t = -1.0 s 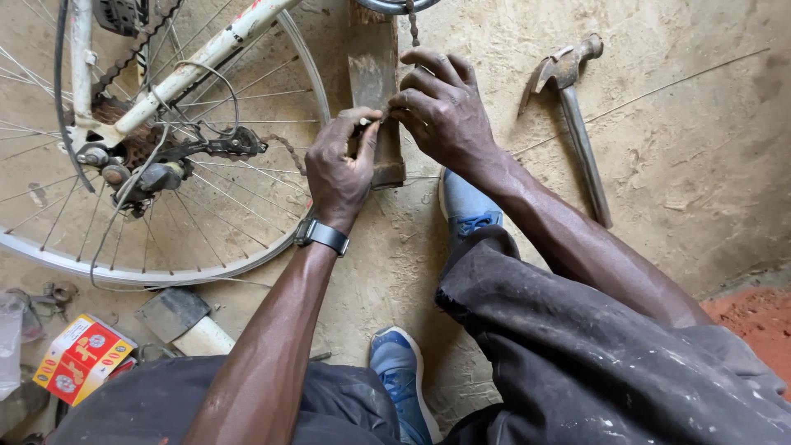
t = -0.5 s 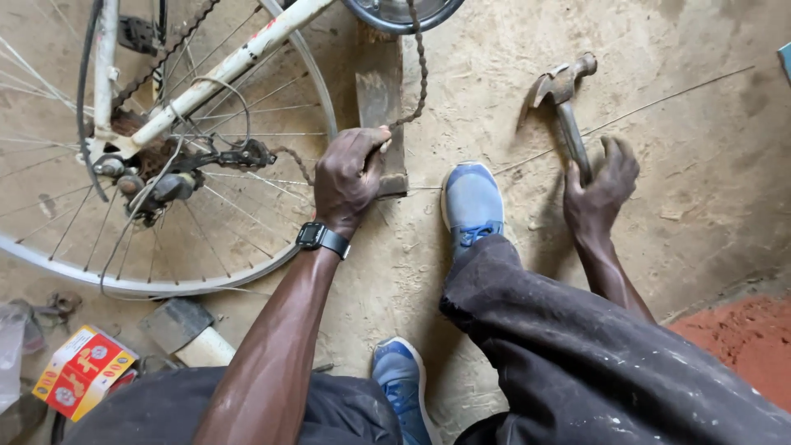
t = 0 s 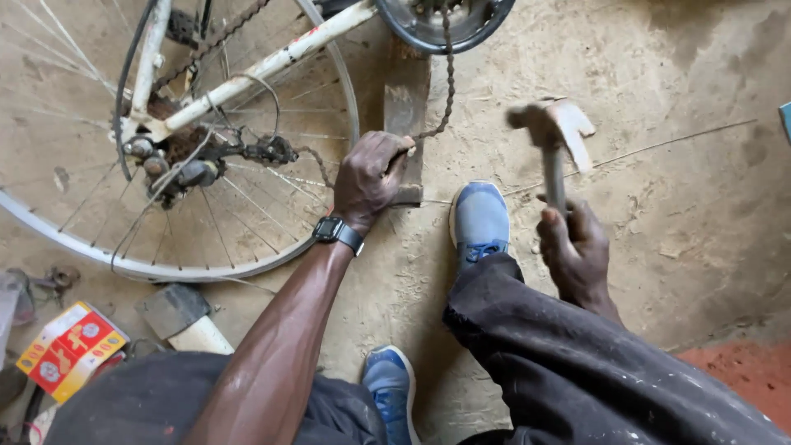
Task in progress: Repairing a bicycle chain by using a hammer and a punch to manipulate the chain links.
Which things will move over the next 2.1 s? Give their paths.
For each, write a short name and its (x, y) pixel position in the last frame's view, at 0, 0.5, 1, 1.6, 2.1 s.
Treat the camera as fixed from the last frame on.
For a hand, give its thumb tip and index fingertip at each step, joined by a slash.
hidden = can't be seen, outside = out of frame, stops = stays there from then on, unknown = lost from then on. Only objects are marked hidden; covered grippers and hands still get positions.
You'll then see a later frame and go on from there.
metal claw hammer: (552, 158) (451, 186) (516, 189) (450, 198) (523, 161)
right hand: (546, 212)/(543, 203) (517, 220)/(502, 203) (502, 232)/(502, 204) (513, 216)/(513, 189) (525, 218)/(521, 196)

